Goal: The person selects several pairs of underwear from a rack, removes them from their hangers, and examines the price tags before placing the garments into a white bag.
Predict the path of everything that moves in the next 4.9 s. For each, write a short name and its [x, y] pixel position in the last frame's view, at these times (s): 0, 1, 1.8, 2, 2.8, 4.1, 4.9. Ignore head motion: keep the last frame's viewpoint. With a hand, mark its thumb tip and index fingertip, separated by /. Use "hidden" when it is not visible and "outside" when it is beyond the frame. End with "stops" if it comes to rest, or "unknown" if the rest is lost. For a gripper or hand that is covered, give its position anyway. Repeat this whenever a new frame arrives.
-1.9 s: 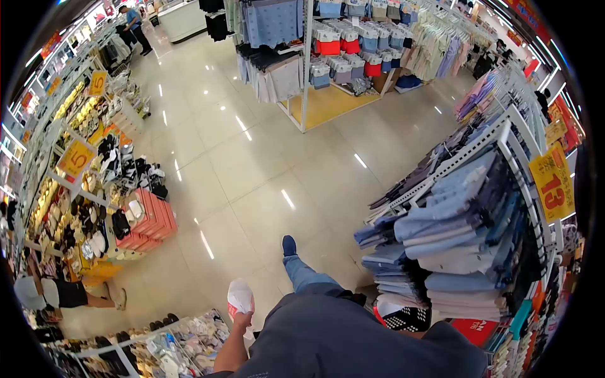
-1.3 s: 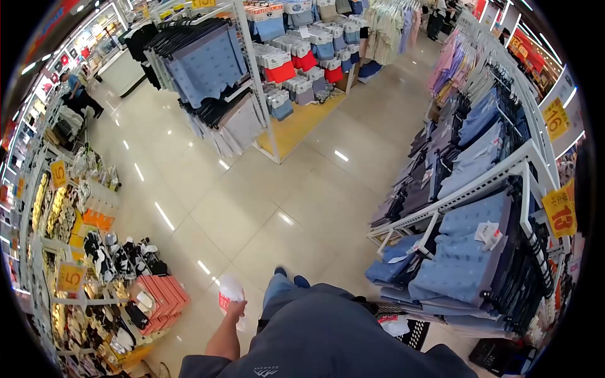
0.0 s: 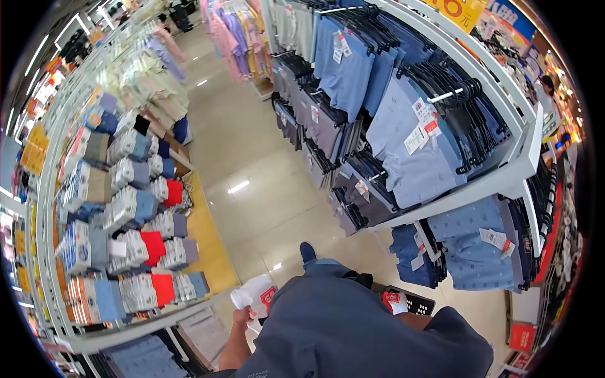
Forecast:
white plastic bag with red logo: [256, 296] [219, 204] [224, 136] [229, 104] [254, 89] [310, 198] [279, 123]
black shopping basket with red handle: [408, 303] [358, 293] [345, 290] stops
dark blue patterned underwear: hidden hidden hidden hidden hidden [415, 268] [317, 210]
black clip hanger: hidden hidden hidden hidden hidden [431, 262] [371, 203]
left hand: [249, 306]/[251, 310] [220, 213]/[218, 218] [213, 129]/[219, 134] [215, 102]/[230, 104] [251, 78]/[243, 84] [299, 171]/[294, 180] [245, 148]/[321, 162]
right hand: [380, 309]/[380, 312] [321, 288]/[322, 290] [331, 141]/[336, 140] [330, 137]/[336, 136] [294, 206]/[299, 208] [424, 279]/[424, 280] [393, 260]/[389, 265]

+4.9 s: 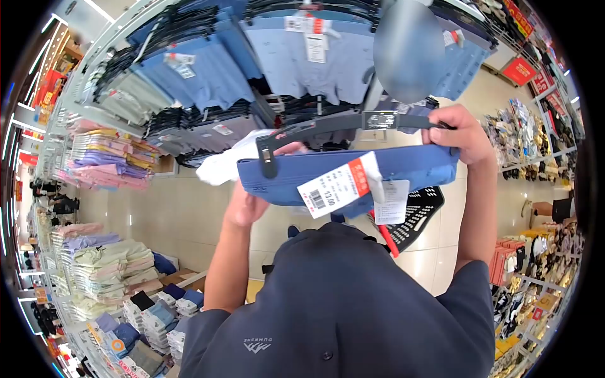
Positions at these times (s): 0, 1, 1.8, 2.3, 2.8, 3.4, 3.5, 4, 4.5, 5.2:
white plastic bag with red logo: [230, 163] [196, 211] [267, 236] [221, 241] [207, 238] [213, 215] [214, 211] [223, 210] [239, 218] [252, 154]
dark blue patterned underwear: [348, 177] [237, 208] [272, 175] [220, 182] [207, 178] [220, 156] [221, 153] [233, 150] [252, 157] [278, 211]
black clip hanger: [364, 121] [242, 168] [271, 128] [226, 132] [215, 135] [229, 118] [232, 115] [243, 113] [261, 113] [320, 175]
left hand: [240, 218]/[293, 145] [227, 219]/[245, 214] [221, 185]/[248, 168] [178, 192]/[196, 176] [168, 190]/[184, 175] unknown
right hand: [432, 134]/[430, 141] [240, 232]/[240, 235] [323, 168]/[333, 152] [250, 210]/[240, 188] [239, 217]/[229, 198] [256, 189]/[244, 177] [260, 169]/[245, 171] [266, 163]/[254, 163] [299, 162]/[302, 146] [235, 184]/[241, 177]

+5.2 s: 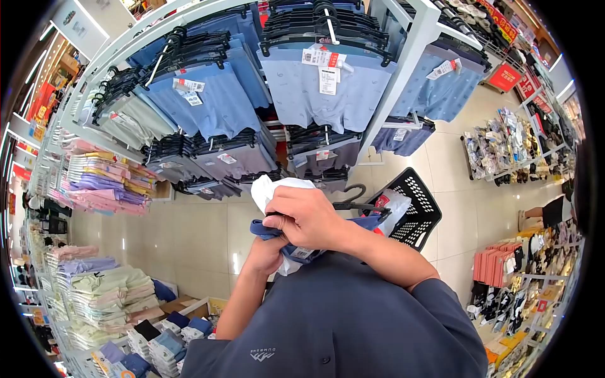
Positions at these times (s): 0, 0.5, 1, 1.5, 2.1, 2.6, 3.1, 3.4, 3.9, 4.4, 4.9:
white plastic bag with red logo: [274, 189] [267, 207] [262, 214] [276, 221] [325, 180] [333, 185] [291, 189] [247, 222] [184, 271] [165, 295] [136, 263]
dark blue patterned underwear: [307, 244] [298, 241] [273, 259] [288, 260] [346, 216] [355, 218] [318, 218] [289, 227] [209, 288] [176, 273] [143, 250]
black clip hanger: [340, 206] [255, 246] [224, 252] [274, 205] [432, 139] [414, 127] hidden hidden hidden hidden hidden
left hand: [292, 230]/[291, 214] [304, 241]/[302, 237] [274, 248]/[279, 245] [292, 254]/[288, 252] [332, 209]/[326, 213] [334, 210]/[329, 215] [302, 203]/[310, 209] [252, 233]/[272, 246] [197, 271]/[213, 282] [183, 283]/[183, 282] [150, 252]/[151, 253]
right hand: [268, 221]/[273, 214] [188, 290]/[193, 279] [276, 247]/[277, 238] [331, 224]/[330, 225] [454, 155]/[455, 157] [439, 134]/[447, 129] [326, 206]/[321, 206] [298, 182]/[295, 187] [215, 287]/[206, 276] [177, 271]/[169, 265] [136, 240]/[127, 233]

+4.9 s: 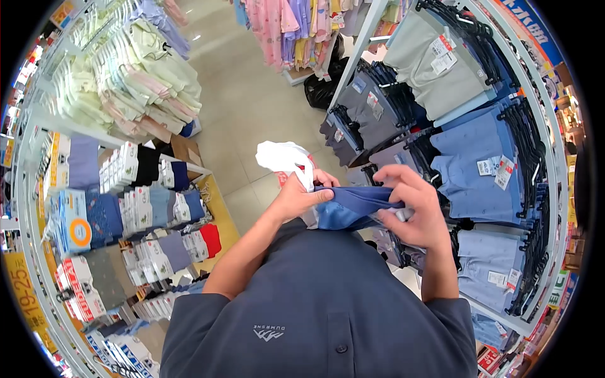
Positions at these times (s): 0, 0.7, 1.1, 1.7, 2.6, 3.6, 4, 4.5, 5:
white plastic bag with red logo: [286, 163] [299, 71] [292, 47] [315, 63] [377, 166] [390, 158] [391, 149] [382, 158] [389, 179]
dark blue patterned underwear: [350, 205] [359, 117] [334, 82] [338, 119] [380, 230] [383, 216] [366, 217] [378, 226] [370, 230]
left hand: [334, 195]/[327, 193] [335, 110]/[331, 102] [306, 85]/[326, 78] [327, 85]/[339, 90] [353, 221]/[384, 204] [395, 190]/[396, 202] [398, 173]/[400, 192] [390, 172]/[383, 195] [392, 172]/[381, 197]
right hand: [387, 216]/[400, 206] [397, 126]/[412, 133] [381, 72]/[397, 84] [355, 155]/[359, 143] [389, 251]/[414, 244] [389, 218]/[395, 206] [368, 216]/[371, 209] [377, 228]/[385, 212] [370, 231]/[380, 219]

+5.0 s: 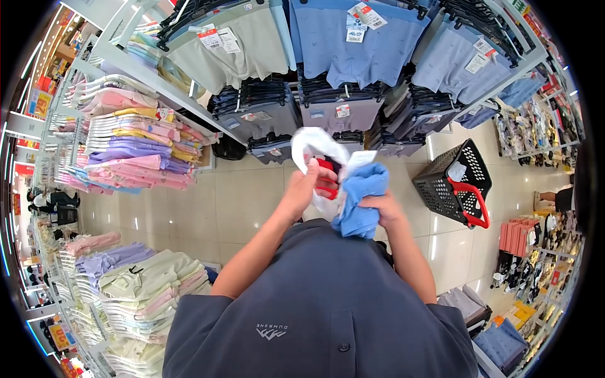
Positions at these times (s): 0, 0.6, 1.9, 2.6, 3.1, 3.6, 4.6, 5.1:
white plastic bag with red logo: [320, 161] [320, 177] [200, 208] [156, 178] [145, 145] [142, 148] [165, 168] [162, 161]
dark blue patterned underwear: [360, 199] [344, 200] hidden hidden hidden hidden hidden hidden
pale gray-green underwear on hanger: [230, 49] [230, 49] [230, 49] [227, 48] [233, 69] [198, 166] [232, 173] [244, 150]
light blue underwear on hanger: hidden hidden hidden hidden [186, 39] [186, 39] [201, 49] [216, 49]
left hand: [313, 158]/[334, 174] [334, 182]/[340, 170] [211, 201]/[221, 202] [151, 181]/[160, 194] [137, 148]/[143, 134] [146, 161]/[158, 157] [179, 177]/[192, 172] [191, 146]/[207, 144]
right hand: [359, 203]/[355, 182] [330, 180]/[330, 181] [215, 239]/[215, 226] [236, 3]/outside [236, 18]/[247, 18] [194, 121]/[202, 118] [219, 4]/outside [209, 9]/[216, 8]

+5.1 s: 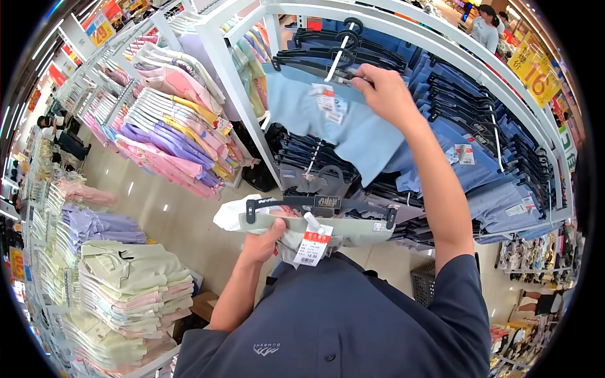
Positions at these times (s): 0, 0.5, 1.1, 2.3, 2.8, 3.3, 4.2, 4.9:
white plastic bag with red logo: [236, 214] [235, 157] [278, 127] [238, 131] [245, 187] [245, 209] [291, 234] [401, 281]
pale gray-green underwear on hanger: [317, 233] [312, 184] [336, 121] [333, 113] stops
light blue underwear on hanger: [336, 121] [408, 136] [414, 241] [310, 201] [296, 227] [317, 240] [332, 296] [408, 327]
left hand: [279, 219]/[290, 218] [280, 164]/[291, 166] [298, 85]/[310, 87] [213, 176]/[265, 142] [246, 211]/[257, 212] [263, 223]/[274, 223] [305, 253]/[319, 255] [409, 297]/[415, 295]
right hand: [357, 80]/[363, 81] [483, 110]/[494, 124] [479, 247]/[475, 261] [371, 170]/[378, 176] [366, 73]/[366, 60] [379, 107]/[380, 84] [345, 308]/[339, 288] [415, 342]/[419, 322]

